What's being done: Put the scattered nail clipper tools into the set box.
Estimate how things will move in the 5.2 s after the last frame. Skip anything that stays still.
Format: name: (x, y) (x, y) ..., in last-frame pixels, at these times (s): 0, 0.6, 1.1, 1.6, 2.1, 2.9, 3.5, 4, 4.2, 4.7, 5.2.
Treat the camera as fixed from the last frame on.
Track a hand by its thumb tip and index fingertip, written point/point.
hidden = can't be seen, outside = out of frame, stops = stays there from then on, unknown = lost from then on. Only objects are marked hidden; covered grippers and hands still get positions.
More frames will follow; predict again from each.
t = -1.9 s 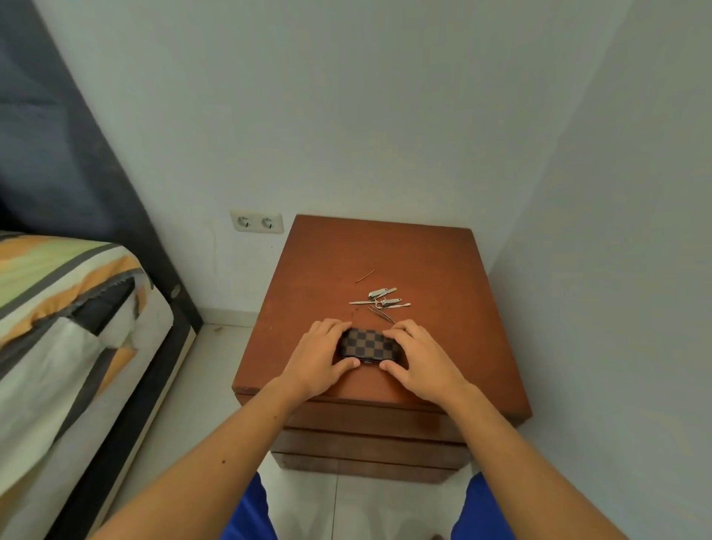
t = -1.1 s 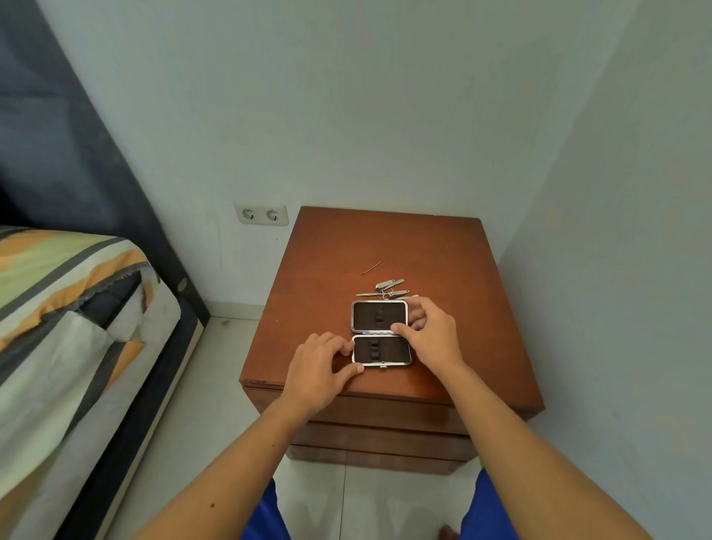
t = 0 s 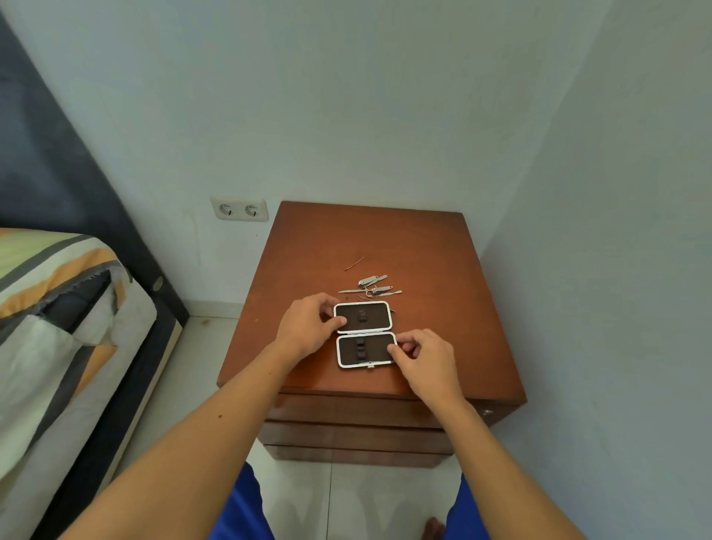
checkered manicure set case: (365, 333) (364, 356) stops
small silver nail clipper: (382, 289) (382, 289) (382, 289) (377, 291) (376, 308) (374, 339) (375, 353) (374, 361) stops
large silver nail clipper: (367, 281) (367, 281) (367, 281) (367, 281) (367, 281) (367, 281) (367, 281) (367, 281) (367, 281) (366, 274) (392, 310)
left hand: (343, 316)/(339, 304) (353, 377)/(323, 372) (351, 378)/(323, 374) (342, 329)/(342, 318) (342, 330)/(340, 323) stops
right hand: (391, 347)/(392, 343) (385, 331)/(383, 332) (384, 330)/(384, 329) (383, 294)/(382, 290) (379, 288)/(378, 286) (372, 343)/(371, 331) (369, 373)/(368, 344) (376, 307)/(375, 297) (369, 285)/(364, 278) (368, 274)/(363, 273) (396, 303)/(386, 295)

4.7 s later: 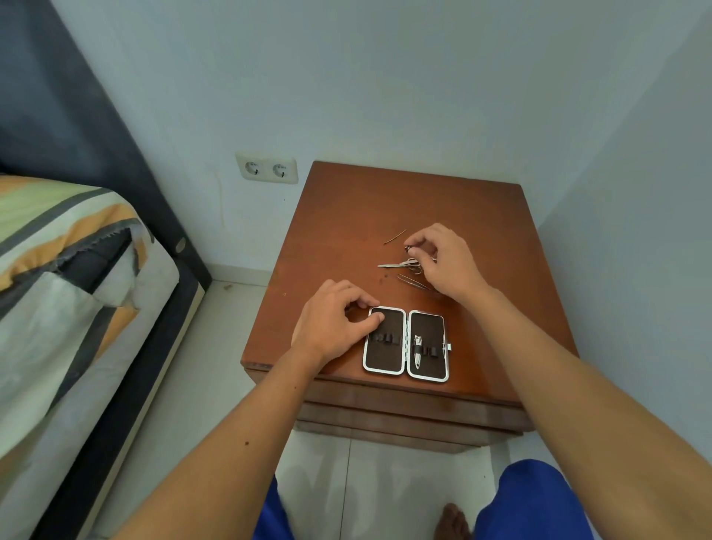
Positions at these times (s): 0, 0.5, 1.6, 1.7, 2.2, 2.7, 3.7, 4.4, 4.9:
large silver nail clipper: (411, 249) (442, 294) (436, 357) stops
small silver scissors: (400, 265) (400, 265) (400, 265) (400, 265) (400, 265) (392, 266) (423, 275) (456, 274) (448, 273)
right hand: (412, 250)/(406, 248) (447, 286)/(436, 276) (430, 349)/(433, 331) (437, 317)/(438, 311) (415, 262)/(414, 257) (392, 264)/(390, 265) (434, 279)/(423, 276) (450, 276)/(449, 264) (443, 278)/(444, 255)

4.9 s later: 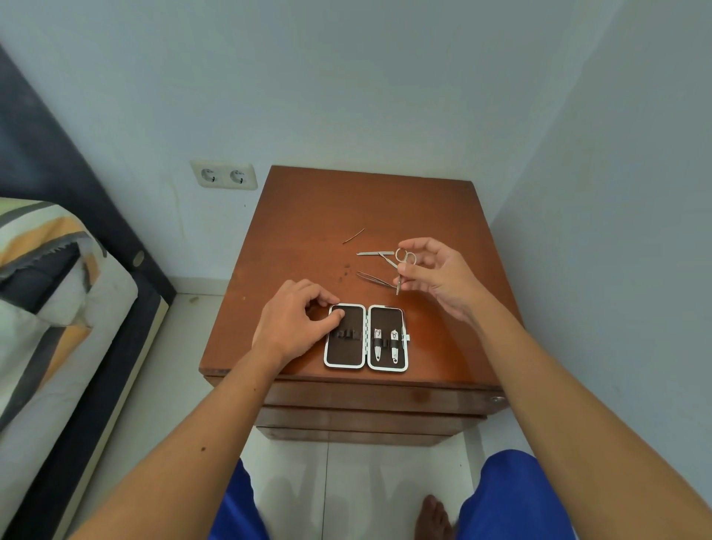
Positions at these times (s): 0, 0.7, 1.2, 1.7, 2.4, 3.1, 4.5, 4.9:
small silver scissors: (403, 267) (387, 312) (387, 332) (387, 340) stops
metal tweezers: (376, 279) (376, 279) (376, 279) (376, 279) (377, 270) (352, 302) (345, 334) (345, 335)
right hand: (398, 272)/(399, 251) (382, 316)/(379, 294) (380, 349)/(377, 312) (390, 313)/(387, 300) (381, 278)/(383, 277) (351, 305)/(350, 276) (349, 336)/(350, 297) (405, 267)/(403, 271)

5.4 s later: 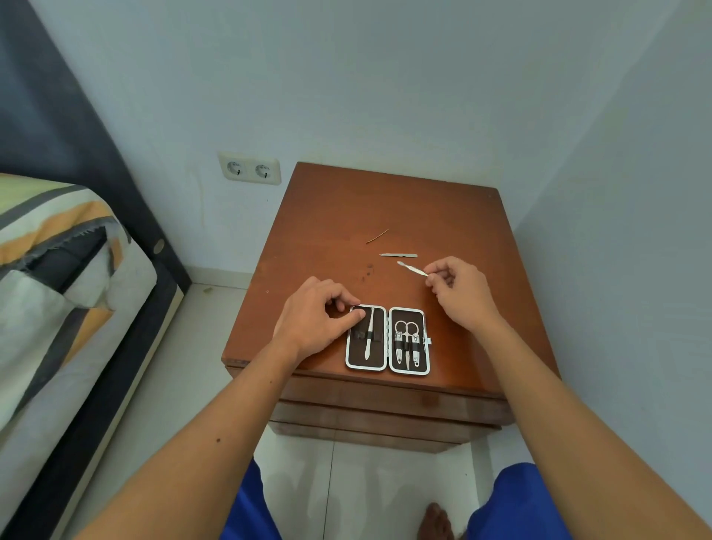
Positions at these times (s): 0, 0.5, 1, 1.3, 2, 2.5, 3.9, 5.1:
metal cuticle pusher: (413, 268) (400, 300) (360, 316) (357, 315) (355, 330) (354, 334) stops
flat metal nail file: (398, 255) (398, 255) (398, 255) (398, 255) (398, 255) (398, 255) (391, 299) (379, 336)
left hand: (361, 309)/(357, 305) (355, 368)/(353, 300) (355, 372)/(351, 301) stops
right hand: (434, 279)/(426, 274) (413, 290)/(411, 281) (364, 297)/(372, 290) (358, 309)/(360, 297) (353, 346)/(355, 309) (354, 357)/(354, 316) (390, 300)/(393, 279) (374, 357)/(378, 316)

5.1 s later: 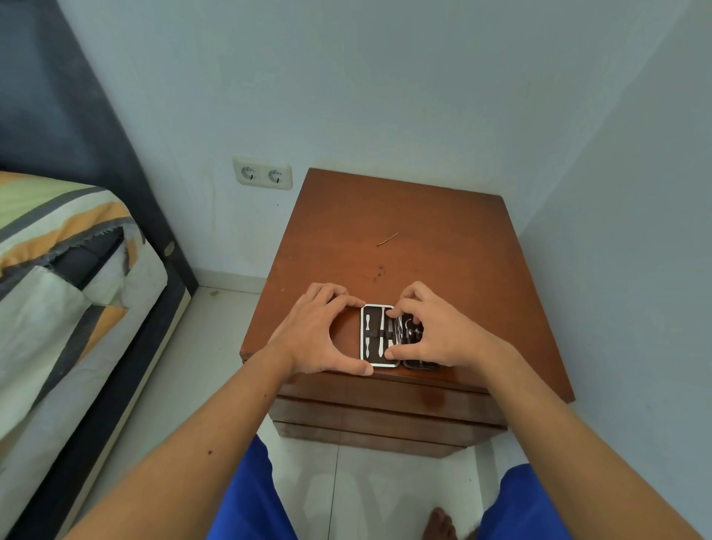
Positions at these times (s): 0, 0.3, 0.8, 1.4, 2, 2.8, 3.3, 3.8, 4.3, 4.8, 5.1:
thin metal ear pick: (387, 239) (387, 239) (387, 239) (392, 237) (388, 238) (409, 249) (387, 288) (375, 308) (376, 318) stops
right hand: (386, 353)/(389, 315) (386, 328)/(389, 305) (383, 236)/(406, 234) (377, 242)/(408, 234) (397, 248)/(394, 255) (404, 267)/(399, 261) (385, 297)/(385, 271) (374, 308)/(372, 292) (372, 333)/(372, 292) (374, 337)/(374, 297) (375, 340)/(372, 301)

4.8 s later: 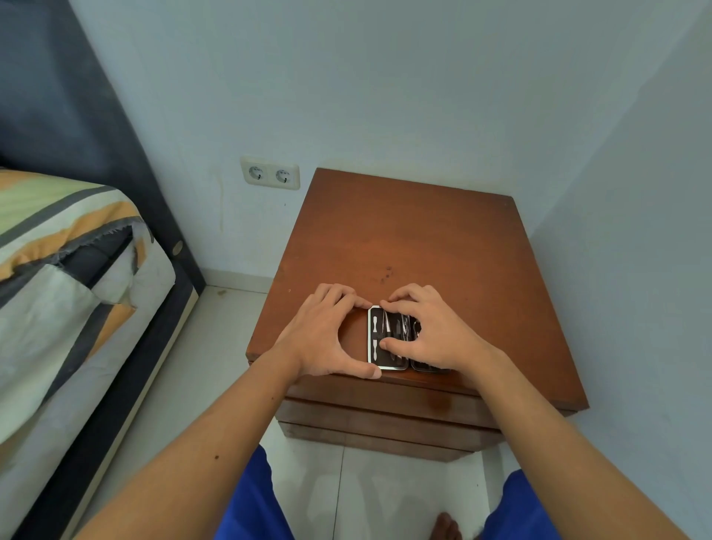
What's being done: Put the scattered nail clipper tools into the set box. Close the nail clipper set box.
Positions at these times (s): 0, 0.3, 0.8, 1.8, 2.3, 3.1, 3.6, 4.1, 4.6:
small silver nail clipper: (419, 349) (419, 349) (419, 349) (419, 349) (419, 349) (403, 346) (392, 339) stops
large silver nail clipper: (434, 352) (434, 352) (434, 352) (434, 352) (434, 352) (405, 359) (389, 352) stops
small silver scissors: (426, 339) (426, 339) (426, 339) (426, 339) (426, 339) (416, 353) (402, 349) stops
metal tweezers: (389, 336) (389, 336) (389, 336) (389, 336) (389, 336) (405, 319) (404, 315) (404, 314) (405, 306)
metal cuticle pusher: (375, 337) (375, 337) (375, 337) (375, 337) (375, 337) (401, 308) (405, 305) (401, 304) (406, 297)
flat metal nail file: (398, 343) (398, 343) (398, 343) (398, 343) (398, 343) (404, 328) (399, 324) (400, 324) (403, 314)
thin metal ear pick: (386, 321) (385, 321) (384, 326) (382, 330) (382, 334) (400, 314) (401, 310) (400, 309) hidden
left hand: (380, 371)/(371, 302) (380, 371)/(371, 303) (381, 371)/(371, 302) (381, 372)/(371, 302) (381, 371)/(371, 302) (375, 311)/(379, 296) (370, 297)/(381, 283) (368, 302)/(373, 283) (369, 293)/(379, 289)
right hand: (382, 339)/(382, 298) (383, 343)/(379, 303) (384, 347)/(376, 309) (381, 350)/(379, 309) (411, 339)/(415, 304) (416, 381)/(438, 345) (392, 372)/(432, 355) (427, 336)/(444, 323) (440, 303)/(434, 296)

